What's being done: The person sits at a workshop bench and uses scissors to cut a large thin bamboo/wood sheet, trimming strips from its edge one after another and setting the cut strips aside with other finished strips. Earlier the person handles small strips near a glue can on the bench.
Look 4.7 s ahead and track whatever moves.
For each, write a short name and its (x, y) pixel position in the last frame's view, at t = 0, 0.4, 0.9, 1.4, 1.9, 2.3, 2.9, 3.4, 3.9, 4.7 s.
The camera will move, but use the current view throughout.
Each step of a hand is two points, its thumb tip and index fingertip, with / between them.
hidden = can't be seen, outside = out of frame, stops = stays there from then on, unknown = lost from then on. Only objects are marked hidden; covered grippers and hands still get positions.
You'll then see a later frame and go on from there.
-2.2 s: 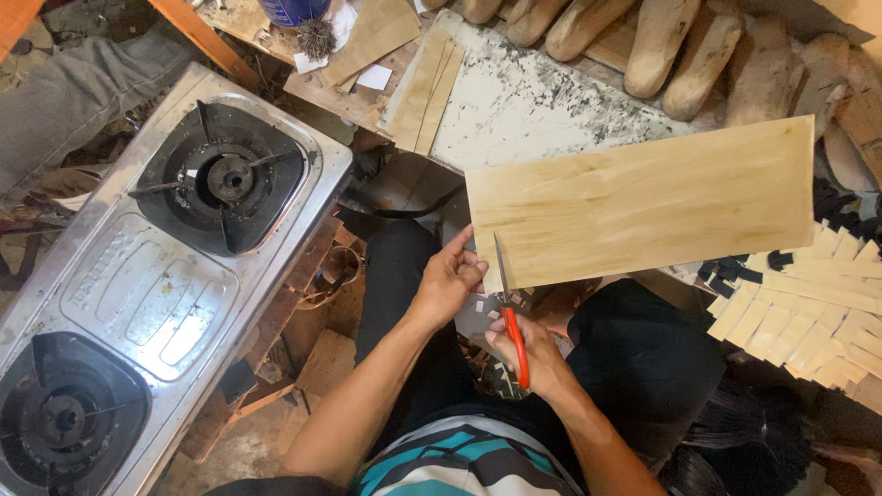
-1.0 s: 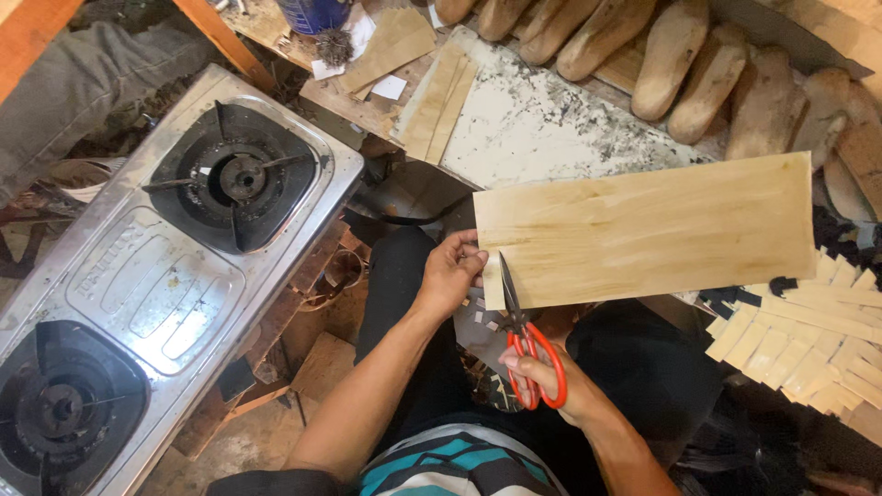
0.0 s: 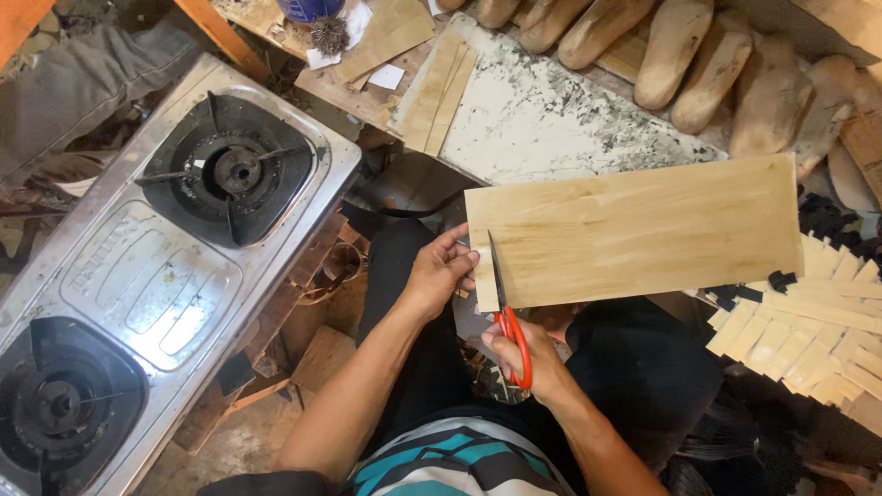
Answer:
orange-handled scissors: (503, 309) (503, 316) (504, 323) (506, 301) (504, 283) (504, 276) (500, 271) (499, 271) (517, 273) (511, 368)
large thin tan sheet: (637, 231) (639, 235) (632, 229) (639, 237) (649, 232) (650, 228) (654, 227) (654, 227) (654, 227) (705, 171)
narrow tan strip: hidden hidden hidden hidden hidden (488, 260) (450, 168) (451, 107) stops
left hand: (476, 257)/(474, 228) (477, 260)/(475, 231) (471, 225)/(473, 209) (473, 246)/(474, 227) (476, 250)/(482, 231) (476, 241)/(485, 222) (438, 149)/(432, 127) (441, 110)/(440, 97) (489, 279)/(507, 274) (488, 216)/(501, 208)
right hand: (488, 337)/(487, 341) (483, 342)/(487, 342) (496, 356)/(485, 357) (495, 335)/(500, 344) (481, 313)/(482, 308) (486, 307)/(482, 301) (485, 302)/(485, 303) (485, 305)/(485, 304) (521, 315)/(501, 315) (516, 417)/(501, 406)

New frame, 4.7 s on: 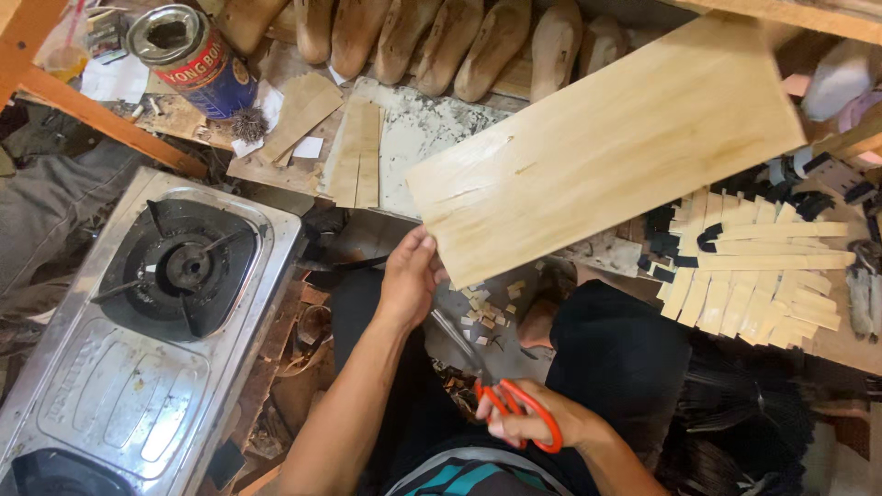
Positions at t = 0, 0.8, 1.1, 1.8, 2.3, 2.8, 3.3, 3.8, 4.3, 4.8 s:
orange-handled scissors: (487, 379) (483, 338) (483, 337) (483, 337) (486, 343) (478, 327) (482, 329) (473, 316) stops
large thin tan sheet: (606, 152) (573, 197) (572, 201) (571, 201) (574, 205) (573, 212) (570, 211) (562, 215) stops
left hand: (431, 240)/(442, 230) (447, 283)/(435, 247) (449, 290)/(435, 250) (448, 294)/(434, 254) (451, 297)/(436, 255) (452, 300)/(437, 259) (450, 296)/(437, 257) (444, 284)/(430, 244) (432, 268)/(430, 244) (419, 231)/(426, 224)
right hand: (499, 426)/(487, 418) (476, 373)/(480, 369) (475, 372)/(478, 368) (475, 372)/(480, 368) (478, 376)/(485, 379) (470, 362)/(474, 362) (471, 363)/(477, 365) (461, 348)/(467, 349) (466, 348)/(473, 345) (468, 356)/(467, 352)

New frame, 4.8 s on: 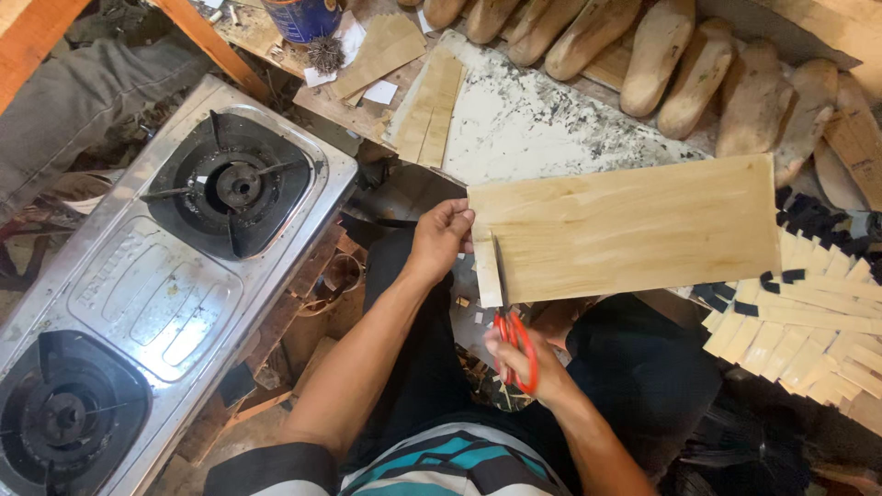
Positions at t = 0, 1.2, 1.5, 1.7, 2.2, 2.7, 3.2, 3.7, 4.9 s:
orange-handled scissors: (504, 313) (503, 291) (503, 278) (504, 262) (515, 262) (531, 361) (599, 379) (648, 363) (509, 381)
large thin tan sheet: (626, 229) (633, 237) (639, 233) (649, 228) (646, 242) (646, 242) (646, 279) (604, 234) (591, 229)
narrow tan strip: hidden hidden hidden (491, 261) (462, 210) (439, 133) stops
left hand: (469, 212)/(477, 206) (471, 232)/(476, 226) (474, 231)/(479, 226) (476, 227)/(482, 223) (453, 173)/(454, 159) (425, 101)/(417, 76) (486, 296)/(495, 267) (446, 283)/(451, 242) (455, 292)/(451, 249)
right hand: (491, 347)/(489, 343) (483, 320)/(483, 317) (483, 308)/(479, 299) (483, 292)/(480, 287) (492, 291)/(495, 291) (506, 380)/(513, 377) (562, 386)/(561, 383) (630, 388)/(647, 379) (498, 413)/(499, 410)

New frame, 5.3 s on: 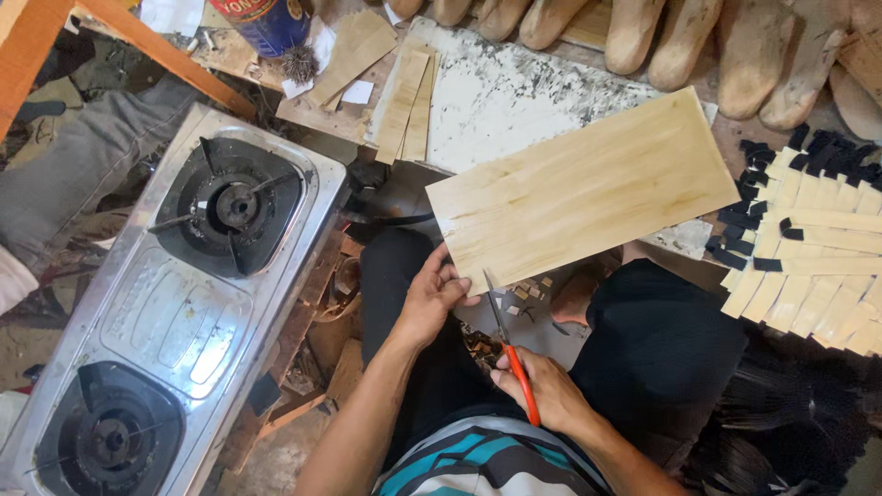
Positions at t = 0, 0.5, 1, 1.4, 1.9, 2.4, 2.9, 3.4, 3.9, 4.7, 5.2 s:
orange-handled scissors: (506, 343) (522, 300) (504, 256) (530, 306) (526, 317) (521, 323) (517, 327) (516, 328) (517, 332) (515, 320) (510, 306)
large thin tan sheet: (583, 192) (543, 172) (489, 159) (593, 168) (594, 185) (592, 188) (594, 190) (594, 188) (593, 190) (595, 195) (601, 195)
left hand: (466, 282)/(458, 240) (478, 253)/(469, 210) (472, 237)/(459, 202) (482, 263)/(471, 224) (490, 269)/(480, 228) (485, 278)/(475, 239) (482, 285)/(472, 247) (483, 285)/(471, 249) (476, 271)/(461, 232) (477, 271)/(460, 231) (477, 265)/(457, 223)
right hand: (495, 375)/(504, 370) (509, 323)/(509, 324) (470, 281)/(470, 285) (524, 341)/(523, 342) (517, 350)/(521, 353) (509, 358)/(516, 357) (506, 360)/(513, 361) (506, 359)/(514, 363) (505, 360)/(516, 365) (500, 348)/(513, 355) (496, 333)/(505, 333)

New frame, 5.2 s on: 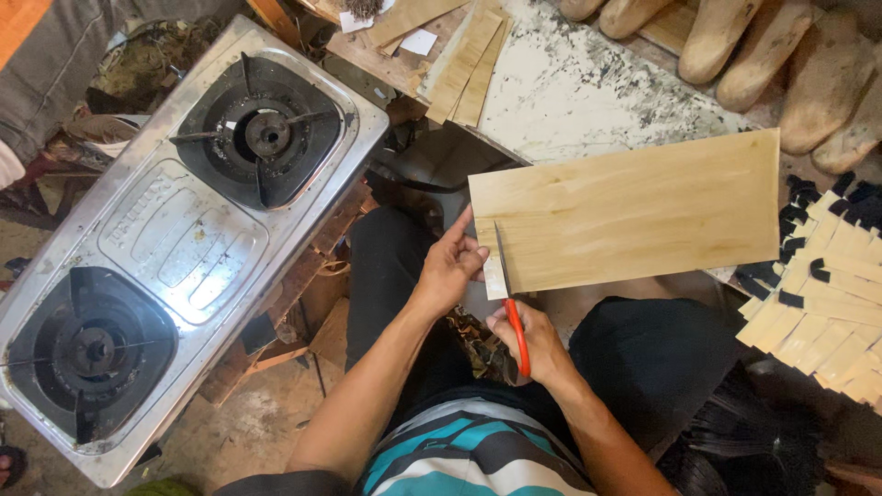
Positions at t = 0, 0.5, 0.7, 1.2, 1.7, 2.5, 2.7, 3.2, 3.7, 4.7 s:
orange-handled scissors: (509, 299) (508, 298) (507, 297) (519, 305) (512, 298) (501, 279) (500, 277) (499, 272) (508, 227) (555, 322)
large thin tan sheet: (627, 211) (624, 213) (620, 211) (629, 226) (616, 219) (638, 226) (633, 226) (626, 217) (649, 199) (644, 209)
narrow tan strip: hidden hidden hidden hidden hidden hidden hidden hidden (495, 224) (461, 51)
left hand: (486, 254)/(474, 209) (484, 248)/(473, 207) (478, 230)/(474, 200) (487, 237)/(483, 208) (475, 234)/(467, 202) (477, 251)/(465, 209) (477, 251)/(462, 203) (472, 216)/(463, 176) (485, 190)/(482, 152) outside
right hand: (491, 322)/(498, 324) (492, 321)/(502, 326) (489, 321)/(498, 324) (510, 335)/(513, 349) (503, 331)/(509, 344) (486, 306)/(483, 297) (485, 299)/(479, 289) (482, 297)/(483, 298) (495, 253)/(492, 260) (534, 351)/(537, 355)

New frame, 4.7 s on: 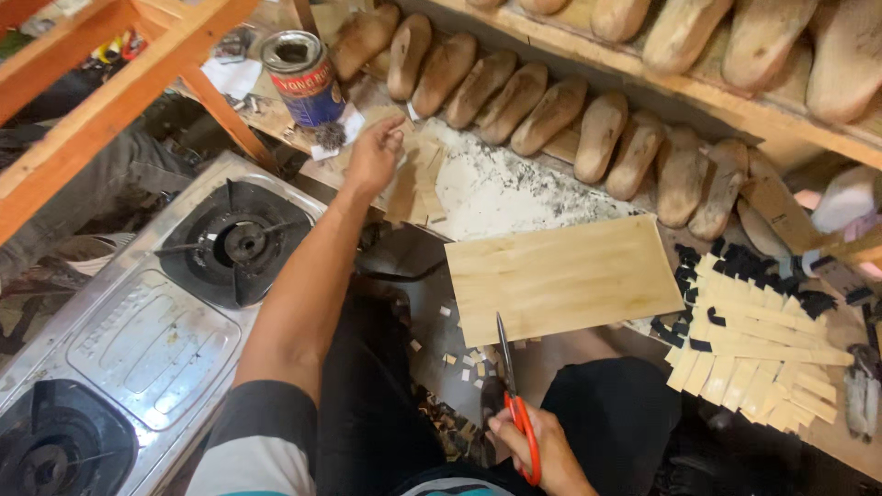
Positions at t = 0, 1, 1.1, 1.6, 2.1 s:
orange-handled scissors: (513, 393) (510, 416) (511, 416) (504, 417) (503, 419)
left hand: (407, 137)/(411, 122) (418, 221)/(399, 199) (406, 211)/(398, 200) (378, 199)/(374, 190) (400, 209)/(394, 201)
right hand: (497, 424)/(501, 429) (494, 441)/(499, 449) (494, 441)/(499, 450) (489, 442)/(491, 444) (488, 441)/(492, 443)

